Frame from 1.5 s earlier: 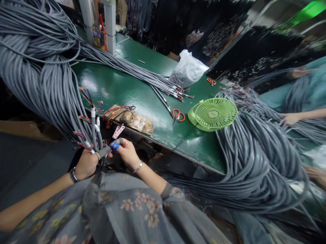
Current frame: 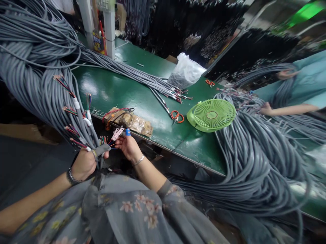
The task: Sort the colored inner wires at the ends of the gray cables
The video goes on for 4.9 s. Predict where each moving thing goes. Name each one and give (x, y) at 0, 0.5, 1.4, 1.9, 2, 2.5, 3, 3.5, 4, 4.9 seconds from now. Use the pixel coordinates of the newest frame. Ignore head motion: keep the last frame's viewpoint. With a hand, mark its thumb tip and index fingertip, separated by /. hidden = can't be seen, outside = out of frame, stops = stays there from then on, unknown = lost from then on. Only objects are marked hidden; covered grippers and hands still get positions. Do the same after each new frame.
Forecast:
bunch of gray cables with colored wire ends: (89, 134) (97, 133) (92, 134) (90, 136) (87, 134) (89, 134) (90, 134) (86, 133) (90, 132) (85, 137)
right hand: (123, 125)/(116, 136) (121, 121)/(115, 131) (119, 124)/(113, 133) (124, 122)/(113, 132) (120, 123)/(113, 132) (119, 125)/(116, 132) (121, 127)/(115, 130) (119, 125)/(115, 131) (119, 124)/(115, 130) (109, 142)/(113, 146)

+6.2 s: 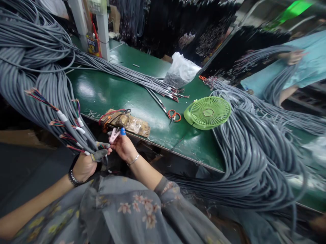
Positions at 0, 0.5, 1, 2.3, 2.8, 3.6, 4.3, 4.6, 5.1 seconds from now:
bunch of gray cables with colored wire ends: (80, 137) (68, 142) (61, 147) (36, 150) (93, 151) (95, 148) (84, 143) (90, 144) (89, 144)
left hand: (111, 152)/(106, 147) (97, 149)/(96, 142) (94, 155)/(93, 146) (62, 151)/(68, 156) (113, 164)/(111, 160) (111, 162)/(106, 160) (106, 155)/(100, 155) (108, 160)/(101, 160) (107, 158)/(102, 160)
right hand: (119, 124)/(110, 135) (118, 140)/(117, 144) (104, 163)/(104, 161) (117, 155)/(118, 151) (106, 156)/(111, 148) (104, 154)/(107, 150) (103, 153)/(106, 150) (98, 153)/(104, 152) (106, 156)/(106, 149)

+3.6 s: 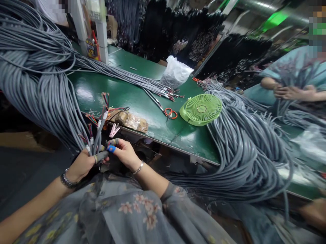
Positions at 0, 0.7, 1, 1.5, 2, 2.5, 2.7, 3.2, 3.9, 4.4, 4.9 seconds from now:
bunch of gray cables with colored wire ends: (96, 142) (86, 138) (91, 139) (90, 139) (93, 142) (87, 138) (90, 137) (95, 139) (91, 137) (96, 130) (100, 134)
left hand: (112, 155)/(106, 154) (107, 149)/(101, 150) (108, 154)/(102, 155) (108, 152)/(103, 154) (110, 154)/(104, 157) (107, 149)/(101, 153) (108, 151)/(102, 157) (111, 152)/(105, 157) (109, 150)/(102, 158) (112, 145)/(104, 148) (114, 148)/(108, 151)
right hand: (105, 148)/(107, 146) (104, 147)/(107, 146) (99, 147)/(104, 148) (107, 150)/(107, 145) (103, 149)/(110, 150) (105, 150)/(111, 152) (109, 148)/(111, 150) (104, 146)/(110, 148) (115, 136)/(117, 143) (116, 125)/(113, 136) (117, 122)/(111, 130)

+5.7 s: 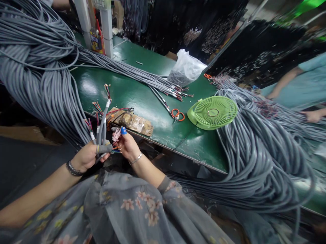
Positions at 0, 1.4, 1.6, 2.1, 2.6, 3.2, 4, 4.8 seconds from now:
bunch of gray cables with colored wire ends: (99, 134) (97, 136) (98, 135) (97, 136) (92, 140) (95, 136) (89, 138) (94, 135)

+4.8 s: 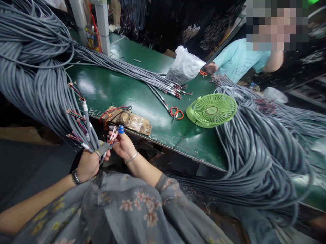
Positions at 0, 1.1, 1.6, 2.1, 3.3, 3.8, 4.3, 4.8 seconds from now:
bunch of gray cables with colored wire ends: (91, 136) (88, 136) (87, 137) (88, 142) (93, 142) (96, 145) (86, 141) (89, 138)
left hand: (114, 144)/(108, 149) (112, 144)/(107, 148) (109, 147)/(105, 150) (110, 152)/(102, 155) (110, 152)/(105, 152) (113, 158)/(105, 159) (107, 151)/(102, 151) (111, 148)/(106, 150)
right hand: (116, 121)/(110, 130) (117, 121)/(112, 130) (121, 121)/(112, 130) (106, 148)/(110, 147) (111, 142)/(111, 147) (103, 147)/(108, 148) (107, 143)/(112, 146) (118, 121)/(111, 132)

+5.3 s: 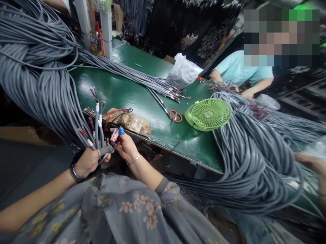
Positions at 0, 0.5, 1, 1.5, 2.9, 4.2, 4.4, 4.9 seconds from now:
bunch of gray cables with colored wire ends: (97, 136) (89, 137) (93, 137) (92, 139) (95, 144) (86, 139) stops
left hand: (117, 147)/(109, 153) (111, 150)/(107, 150) (113, 149)/(109, 150) (112, 150)/(107, 151) (113, 156)/(106, 158) unknown
right hand: (117, 124)/(113, 133) (118, 124)/(113, 132) (119, 124)/(115, 135) (123, 122)/(113, 132) (107, 150)/(112, 148) (103, 144)/(108, 146) (105, 145)/(110, 146) (122, 127)/(116, 138)

